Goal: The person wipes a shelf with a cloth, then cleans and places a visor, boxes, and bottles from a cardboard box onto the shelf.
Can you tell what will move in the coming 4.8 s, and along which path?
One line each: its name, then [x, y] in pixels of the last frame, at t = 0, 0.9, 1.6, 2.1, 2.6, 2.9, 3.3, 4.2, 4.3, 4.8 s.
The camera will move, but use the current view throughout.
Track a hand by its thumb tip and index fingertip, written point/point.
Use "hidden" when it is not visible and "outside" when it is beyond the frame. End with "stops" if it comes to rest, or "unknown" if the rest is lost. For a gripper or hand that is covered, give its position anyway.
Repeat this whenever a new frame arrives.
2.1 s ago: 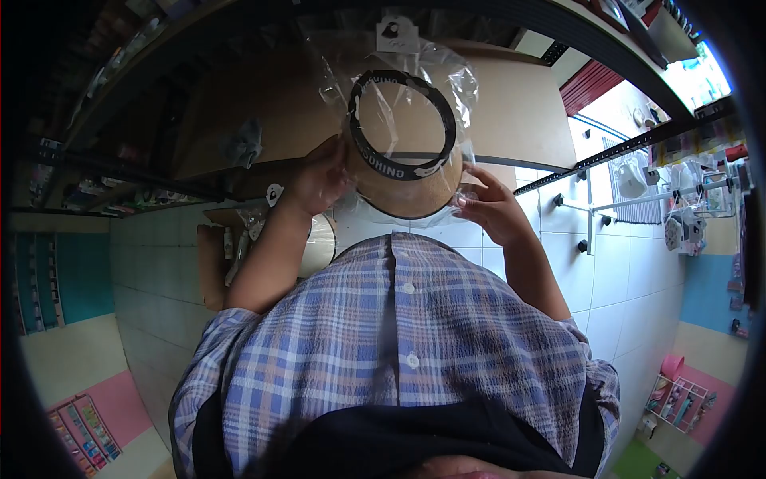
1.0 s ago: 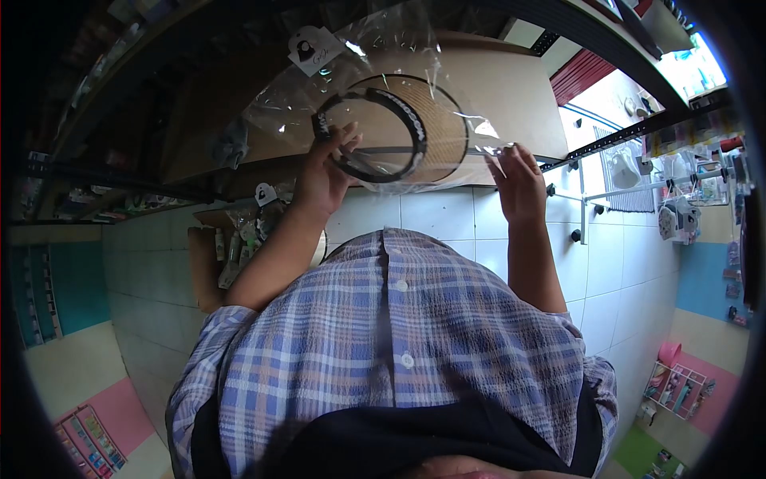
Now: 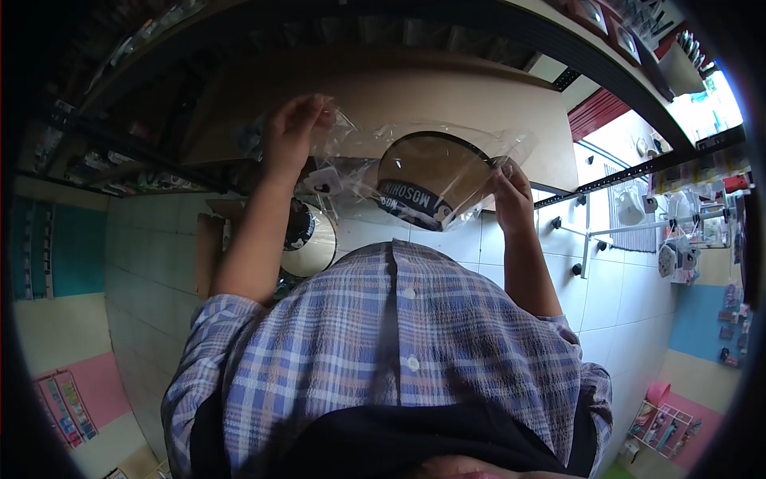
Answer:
tan visor in clear plastic bag: [431, 174] [456, 169] [436, 161] [434, 152] [442, 150] [439, 146] [435, 149] [422, 139] [419, 139] [407, 137]
left hand: [322, 103]/[328, 98] [266, 97]/[289, 87] [363, 152]/[382, 151] [355, 138]/[368, 134] [366, 168]/[370, 175] [353, 160]/[357, 167] [343, 151]/[348, 156] [374, 150]/[390, 156] [391, 151]/[394, 151] [366, 129]/[354, 129]
right hand: [497, 169]/[488, 159] [585, 164]/[560, 141] [514, 138]/[496, 138] [471, 191]/[459, 193] [482, 190]/[478, 191] [481, 185]/[477, 191] [478, 192]/[475, 195] [455, 178]/[450, 176] [446, 184]/[443, 180] [479, 174]/[488, 173]

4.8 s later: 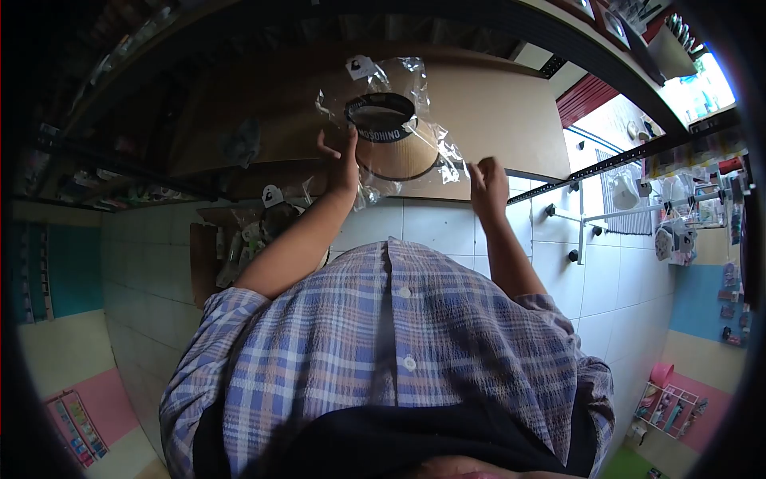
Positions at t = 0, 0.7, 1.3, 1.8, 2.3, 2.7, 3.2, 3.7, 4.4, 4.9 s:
tan visor in clear plastic bag: [390, 134] [455, 115] [524, 109] [522, 109] [514, 107] [514, 107] [520, 101] [536, 110] [541, 118] [541, 118]
gray cleaning cloth: [242, 144] [242, 144] [242, 144] [242, 144] [242, 144] [263, 132] [218, 142] [393, 138] [463, 144] [418, 123]
left hand: [348, 129]/[336, 130] [431, 140]/[413, 115] [500, 134]/[492, 102] [453, 172]/[455, 137] [251, 173]/[229, 161] [279, 150]/[274, 139] [225, 148]/[219, 143] [372, 143]/[379, 137] [449, 168]/[455, 164] [416, 112]/[422, 107]
right hand: [466, 167]/[476, 166] [456, 151]/[488, 122] [527, 152]/[554, 140] [523, 154]/[550, 144] [517, 140]/[552, 133] [431, 140]/[443, 116] [504, 122]/[522, 98] [525, 132]/[543, 107] [505, 167]/[516, 152] [475, 157]/[476, 143]

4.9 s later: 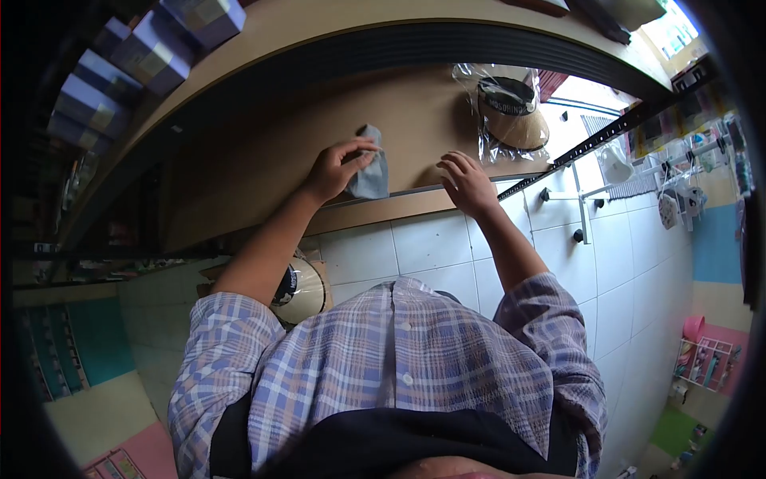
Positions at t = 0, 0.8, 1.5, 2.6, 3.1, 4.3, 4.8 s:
gray cleaning cloth: [369, 165] [335, 97] [363, 112] [321, 163] [380, 175] [335, 278] [337, 288]
cream visor in clear plastic bag: [297, 289] [297, 289] [297, 289] [297, 289] [297, 289] [286, 289] [309, 272]
left hand: [364, 155]/[371, 146] [348, 102]/[344, 92] [367, 129]/[363, 113] [336, 192]/[334, 183] [311, 238]/[310, 234] [271, 302]/[261, 309] [303, 295]/[287, 297]
right hand: [442, 179]/[440, 163] [427, 168]/[439, 137] [431, 164]/[442, 127] [420, 187]/[422, 155] [367, 188]/[368, 160] [316, 282]/[325, 262] [315, 281]/[336, 259]

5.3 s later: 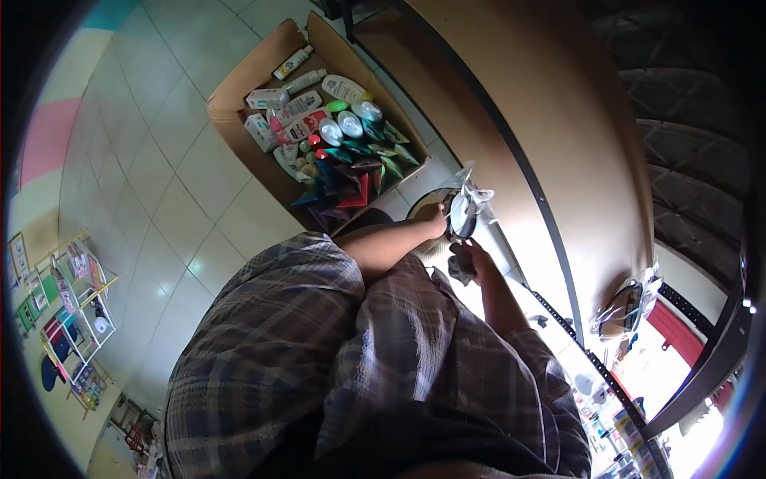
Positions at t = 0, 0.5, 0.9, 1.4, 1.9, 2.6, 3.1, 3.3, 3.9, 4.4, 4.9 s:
gray cleaning cloth: [462, 263] [445, 230] [393, 179] [443, 211] [371, 231] [374, 220] [381, 207] [410, 199] [409, 239] [425, 232] [357, 206]
open cardboard box of toiletries: [318, 125] [318, 125] [318, 125] [318, 125] [314, 134] [319, 129] [321, 118] [328, 121] [328, 134] [335, 141] [338, 140]
small white carton with green print: [260, 132] [260, 132] [260, 132] [260, 132] [260, 132] [260, 132] [260, 132] [260, 132] [260, 132] [260, 132] [274, 179]
left hand: [444, 221]/[440, 210] [455, 205]/[441, 214] [403, 189]/[402, 166] [283, 145]/[267, 130] [273, 174]/[276, 176] [267, 179]/[272, 179] [288, 171]/[293, 172] [306, 178]/[312, 177] [316, 198]/[326, 199] [301, 182]/[293, 190] [292, 186]/[273, 168]
right hand: [463, 240]/[460, 238] [460, 210]/[445, 208] [426, 183]/[410, 169] [447, 182]/[440, 185] [357, 200]/[368, 212] [354, 189]/[372, 197] [357, 182]/[377, 192] [391, 163]/[405, 178] [383, 214]/[397, 209] [410, 210]/[425, 210] [335, 191]/[343, 185]

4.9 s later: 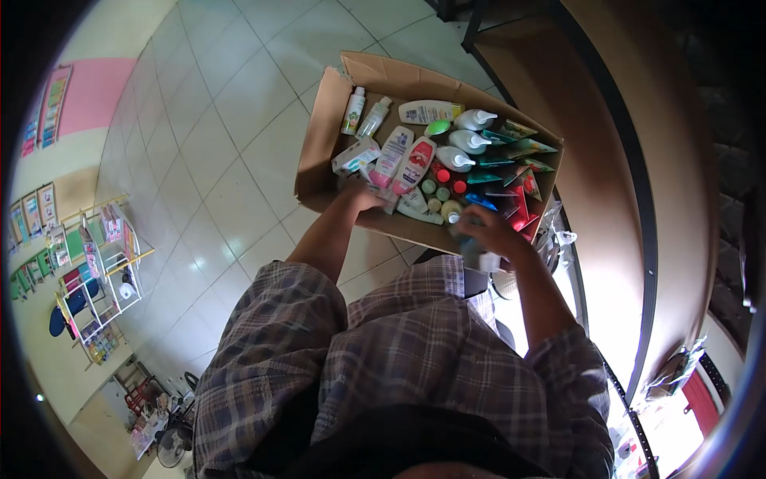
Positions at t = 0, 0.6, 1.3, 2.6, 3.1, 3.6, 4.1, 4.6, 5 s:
gray cleaning cloth: [478, 249] [455, 240] [548, 302] [679, 196] [671, 174] [610, 28] [598, 24] stops
small white carton with green print: [375, 195] [409, 187] [577, 272] [713, 131] [703, 111] outside outside stops
small white carton with green print: [356, 156] [356, 156] [375, 163] outside outside outside outside stops
left hand: [388, 205]/[365, 179] [394, 172]/[416, 196] [382, 171]/[375, 156] outside outside outside outside outside outside
right hand: [458, 229]/[462, 221] [433, 220]/[438, 207] [550, 281]/[554, 237] [704, 146]/[702, 127] [690, 119]/[694, 106] outside outside outside outside

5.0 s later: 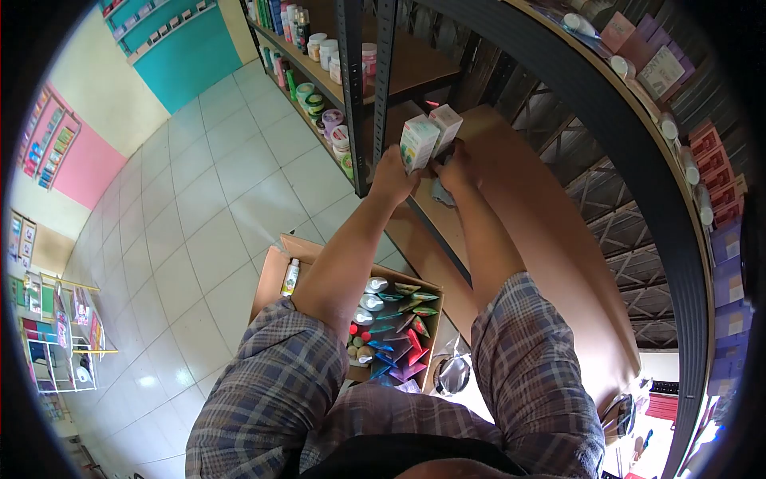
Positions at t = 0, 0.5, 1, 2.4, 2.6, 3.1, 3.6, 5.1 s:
gray cleaning cloth: [443, 192] [475, 328] [526, 435] [476, 439] [447, 413] [360, 374] [365, 384] [573, 455]
small white bottle with yellow-green label: [291, 277] [291, 277] [291, 277] [291, 277] [291, 277] [291, 277] [294, 282] [589, 392]
left hand: [416, 172]/[403, 153] [421, 175]/[406, 156] [390, 279]/[370, 260] [368, 395]/[357, 368] [324, 371]/[311, 350] [293, 298]/[285, 288] [300, 297]/[293, 296] [565, 459]/[589, 455]
right hand: [431, 163]/[454, 144] [475, 306]/[479, 282] [550, 420]/[533, 417] [479, 428]/[476, 424] [454, 393]/[453, 390] [367, 368]/[365, 357] [371, 376]/[372, 366] [606, 413]/[584, 398]

